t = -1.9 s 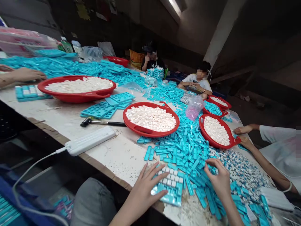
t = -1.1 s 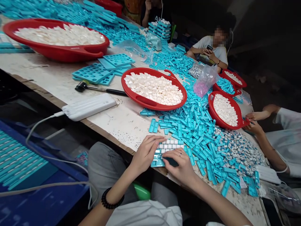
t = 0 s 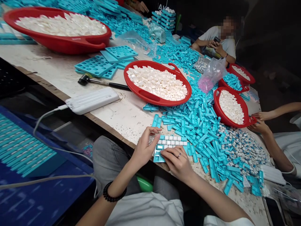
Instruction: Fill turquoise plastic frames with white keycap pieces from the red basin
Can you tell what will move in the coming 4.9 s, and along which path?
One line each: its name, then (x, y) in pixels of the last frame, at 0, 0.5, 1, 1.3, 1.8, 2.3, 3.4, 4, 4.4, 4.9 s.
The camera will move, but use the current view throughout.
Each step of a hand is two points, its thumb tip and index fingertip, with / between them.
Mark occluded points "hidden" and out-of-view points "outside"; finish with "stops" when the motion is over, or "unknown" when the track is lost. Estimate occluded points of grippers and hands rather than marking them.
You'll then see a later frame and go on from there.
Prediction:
long turquoise key piece: (159, 122) (161, 120) (159, 117) (157, 129) (156, 143) (157, 145) (155, 148) (160, 151) stops
left hand: (158, 133)/(159, 132) (162, 127)/(164, 127) (156, 124)/(160, 123) (150, 131)/(152, 130) (151, 140)/(148, 139) (151, 141)/(150, 141) (149, 143)/(147, 142) (155, 146)/(154, 145) (158, 151)/(161, 147) (158, 160)/(165, 152)
right hand: (165, 156)/(160, 152) (165, 156)/(158, 153) (165, 155)/(160, 150) (164, 156)/(159, 151) (165, 154)/(162, 149) (164, 154)/(163, 151) (164, 153)/(163, 150) (166, 154)/(165, 146) (170, 152)/(167, 149) (168, 154)/(165, 150)

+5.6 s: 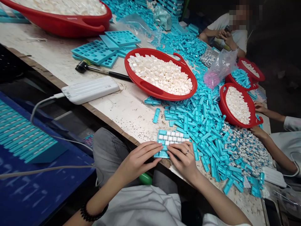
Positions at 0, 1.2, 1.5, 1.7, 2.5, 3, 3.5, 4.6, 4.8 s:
small turquoise key piece: hidden hidden hidden hidden (230, 137) (237, 142) (235, 141) (232, 141) (233, 141)
left hand: (158, 158)/(166, 149) (159, 154)/(164, 150) (173, 143)/(181, 135) (170, 142)/(181, 135) (169, 143)/(177, 137) (168, 141)/(175, 134) (167, 140)/(176, 135) unknown
right hand: (169, 152)/(166, 148) (171, 157)/(167, 150) (218, 136)/(215, 132) (231, 139)/(234, 133) (228, 136)/(227, 134) (235, 137)/(233, 133) (233, 135)/(231, 133) (230, 136)/(228, 133) (230, 137)/(228, 134)

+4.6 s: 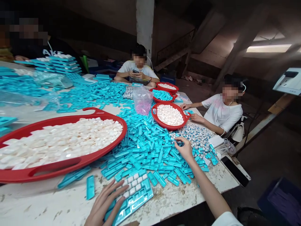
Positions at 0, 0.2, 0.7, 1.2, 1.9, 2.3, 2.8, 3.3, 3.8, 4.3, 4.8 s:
small turquoise key piece: (179, 143) (178, 144) (140, 202) (134, 203) hidden hidden hidden hidden hidden hidden hidden
right hand: (176, 142)/(174, 140) (174, 143)/(173, 142) (138, 204)/(133, 204) (134, 204)/(130, 204) (133, 205)/(130, 205) (134, 205)/(128, 206) (140, 205)/(131, 206) (144, 208)/(131, 215) (142, 206)/(132, 216) (148, 202)/(134, 210) (150, 196)/(150, 201)

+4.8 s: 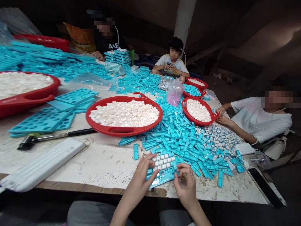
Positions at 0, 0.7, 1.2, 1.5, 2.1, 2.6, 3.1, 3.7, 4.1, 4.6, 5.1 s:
white keycap: hidden hidden hidden (149, 116) (169, 161) (163, 167) (167, 165) hidden hidden hidden hidden
left hand: (158, 169)/(155, 169) (157, 170)/(160, 159) (158, 170)/(160, 158) (157, 169)/(159, 157) (159, 172)/(162, 163) (157, 169)/(160, 163) (157, 169)/(161, 163) (155, 169)/(159, 165) (152, 167)/(158, 165) stops
right hand: (178, 173)/(179, 176) (155, 117)/(151, 116) (151, 116)/(151, 113) (146, 119)/(147, 118) (170, 162)/(169, 160) (165, 173)/(163, 172) (167, 167)/(165, 162) (166, 174)/(163, 172) (165, 175)/(161, 172) (163, 173)/(161, 171) (164, 174)/(161, 169)

